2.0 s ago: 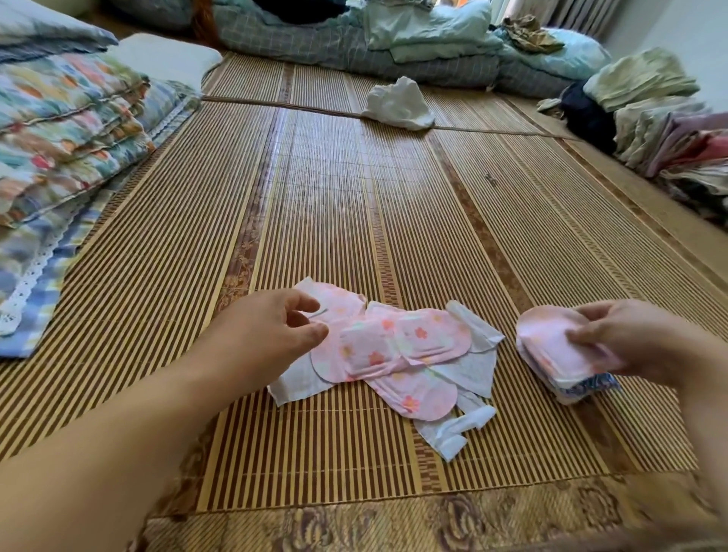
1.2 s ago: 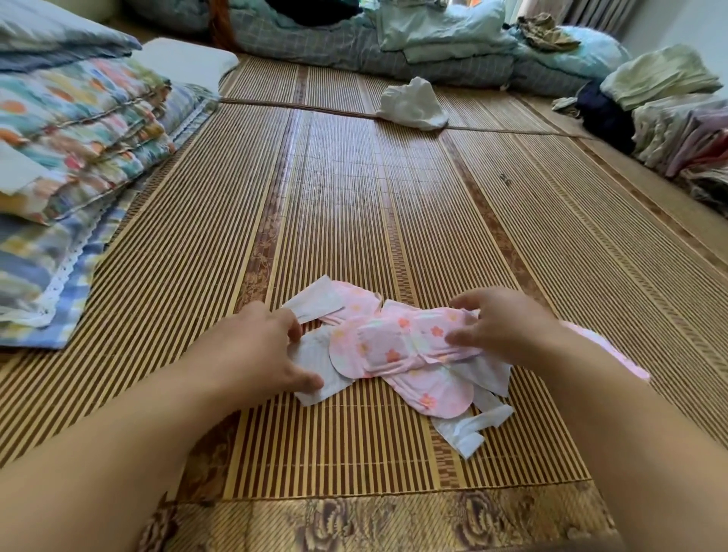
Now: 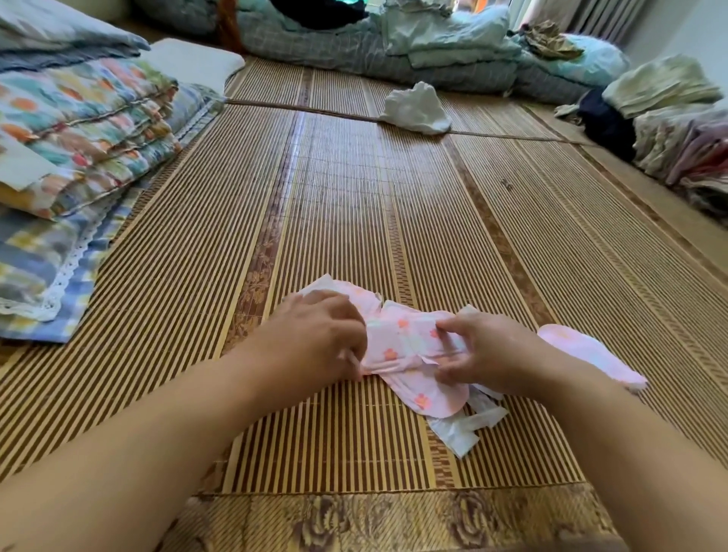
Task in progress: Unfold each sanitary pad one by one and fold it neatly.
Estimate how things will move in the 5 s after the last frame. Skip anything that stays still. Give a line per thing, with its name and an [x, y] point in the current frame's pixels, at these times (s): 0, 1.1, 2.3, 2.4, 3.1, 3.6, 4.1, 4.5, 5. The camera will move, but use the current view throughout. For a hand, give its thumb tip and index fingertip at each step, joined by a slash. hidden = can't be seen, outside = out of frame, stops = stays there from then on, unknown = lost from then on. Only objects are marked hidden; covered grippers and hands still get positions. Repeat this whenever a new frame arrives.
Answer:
pink floral pad with white wings: [400, 344] [366, 353] [361, 358] [362, 358] [364, 355] [369, 318] [364, 320] [355, 346] [382, 302]
left hand: [372, 371]/[367, 362] [275, 299]/[266, 315] [353, 327]/[337, 350] [341, 317]/[318, 353] [309, 356]/[290, 351] [321, 322]/[310, 302] [351, 304]/[348, 280] [355, 312]/[363, 284] [361, 285]/[369, 272]
right hand: [428, 369]/[430, 316] [462, 325]/[464, 334] [387, 325]/[383, 338] [394, 325]/[386, 334] [409, 360]/[436, 364] [419, 287]/[434, 299] [385, 302]/[392, 313] [353, 318]/[352, 329] [390, 303]/[376, 289]

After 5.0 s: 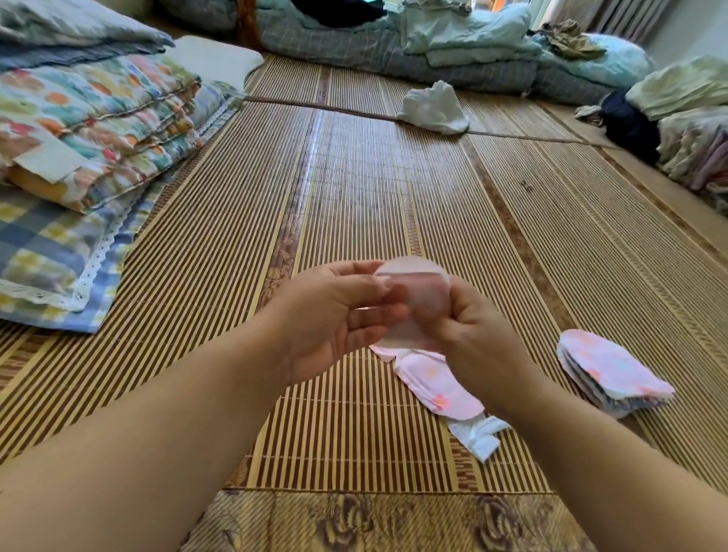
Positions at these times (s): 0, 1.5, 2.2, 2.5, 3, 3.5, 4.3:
pink floral pad with white wings: [413, 302] hidden [628, 363] stops
pink floral pad with white wings: [389, 352] [389, 352] [400, 306] [404, 319] [424, 310] [396, 340] [387, 342]
left hand: [389, 284]/[395, 271] [380, 333]/[363, 289] [314, 258]/[322, 263] [289, 257]/[303, 219] [294, 275]/[294, 280] [286, 311]/[279, 320] [356, 303]/[357, 308]
right hand: [416, 303]/[401, 289] [522, 313]/[525, 283] [408, 341]/[425, 326] [438, 324]/[438, 329] [492, 316]/[493, 324] [499, 327]/[506, 330] [411, 329]/[402, 326]

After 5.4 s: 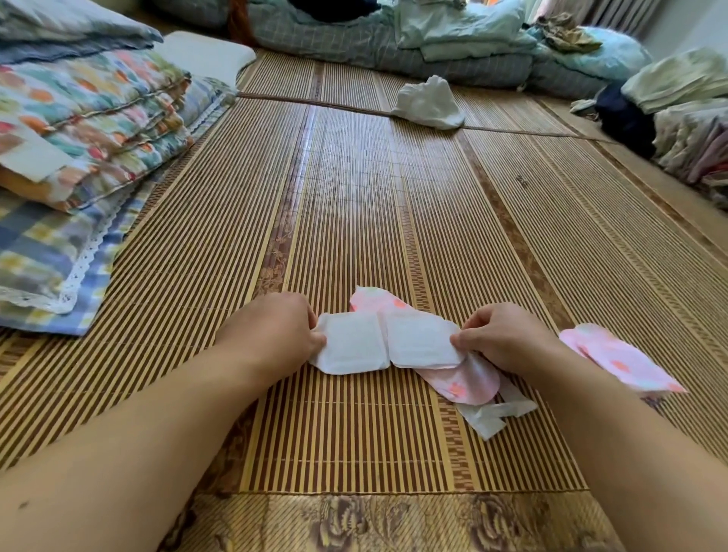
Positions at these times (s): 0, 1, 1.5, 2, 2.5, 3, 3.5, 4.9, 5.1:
pink floral pad with white wings: [387, 340] [393, 339] [393, 304] [636, 332] [623, 357] [635, 357] stops
pink floral pad with white wings: [458, 380] [458, 380] [458, 380] [458, 380] [458, 380] [458, 380] [434, 332] [386, 360] [382, 361]
left hand: [326, 329]/[313, 324] [386, 303]/[396, 278] [366, 275]/[377, 255] [386, 321]/[385, 282] [401, 336]/[406, 309] [396, 340]/[404, 311] [402, 368]/[407, 314] [302, 318]/[299, 291] [335, 366]/[311, 307]
right hand: [448, 339]/[456, 342] [381, 301]/[375, 299] [392, 304]/[383, 313] [652, 329]/[643, 310] [640, 349]/[633, 348] [512, 350]/[509, 316] [447, 342]/[442, 351] [468, 327]/[473, 328] [467, 386]/[478, 361]

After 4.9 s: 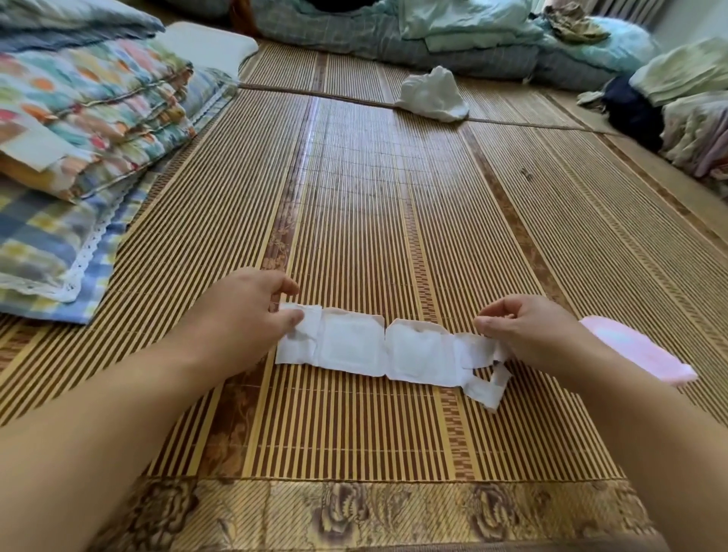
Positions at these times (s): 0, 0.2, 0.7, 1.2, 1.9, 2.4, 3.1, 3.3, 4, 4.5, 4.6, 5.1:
pink floral pad with white wings: [386, 348] [383, 350] [379, 347] [385, 349] [384, 347] [377, 350] [377, 347] [379, 349] [366, 344] [356, 348] [358, 348] [363, 348]
left hand: [303, 309]/[300, 282] [335, 356]/[312, 298] [285, 312]/[283, 321] [325, 326]/[311, 306] [304, 308]/[306, 293] [351, 301]/[354, 298] [326, 317]/[311, 306] [334, 335]/[311, 320] [332, 336]/[320, 340] [317, 328]/[318, 312] stops
right hand: [469, 319]/[474, 320] [468, 378]/[479, 353] [500, 353]/[493, 327] [477, 350]/[470, 320] [414, 329]/[413, 311] [392, 342]/[388, 308] [394, 339]/[387, 310] [396, 340]/[389, 312] [349, 354]/[375, 295] [386, 339]/[354, 335] [377, 332]/[363, 333] [372, 330]/[378, 308]

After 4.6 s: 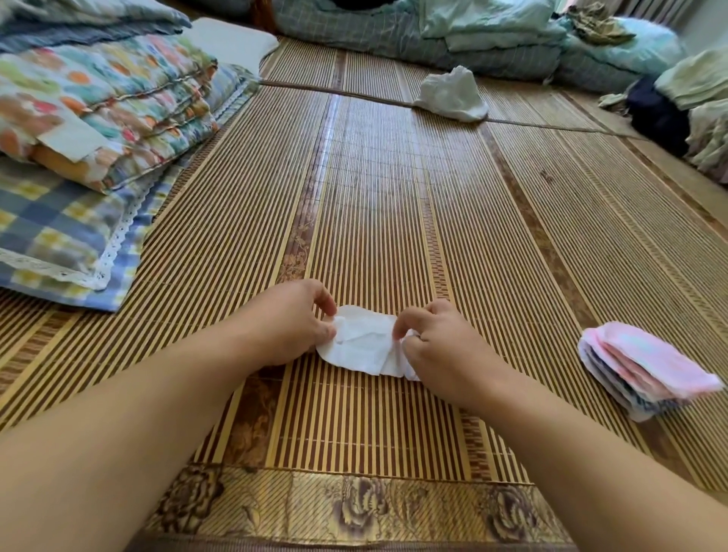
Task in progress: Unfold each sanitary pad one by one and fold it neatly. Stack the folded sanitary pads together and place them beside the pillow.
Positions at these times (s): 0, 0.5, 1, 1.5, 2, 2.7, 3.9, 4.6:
pink floral pad with white wings: [382, 345] [386, 345] [400, 346] [430, 325] [416, 342] [458, 293] [633, 358] hidden
stack of folded pads: [639, 377] [639, 377] [639, 377] [639, 377] [639, 377] [639, 377] [645, 391] [651, 381]
left hand: [338, 324]/[339, 311] [339, 325]/[340, 310] [344, 322]/[350, 307] [401, 296]/[410, 287] [414, 306]/[425, 294] [454, 320]/[446, 276] [646, 377]/[612, 370] [657, 415]/[606, 258]
right hand: [398, 330]/[383, 331] [392, 328]/[399, 306] [455, 361]/[476, 361] [443, 294]/[444, 301] [409, 312]/[398, 298] [452, 316]/[438, 288] [613, 358]/[624, 367] [615, 429]/[623, 310]

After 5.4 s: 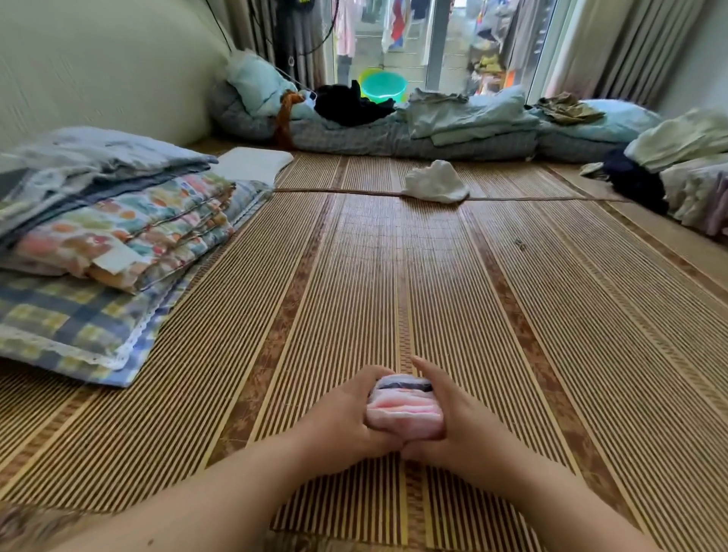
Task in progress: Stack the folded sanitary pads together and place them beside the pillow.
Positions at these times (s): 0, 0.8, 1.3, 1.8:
stack of folded pads: [404, 407] [317, 382] outside outside
left hand: [408, 438]/[406, 380] [342, 356]/[350, 285] outside outside
right hand: [398, 454]/[406, 349] [366, 354]/[341, 322] outside outside

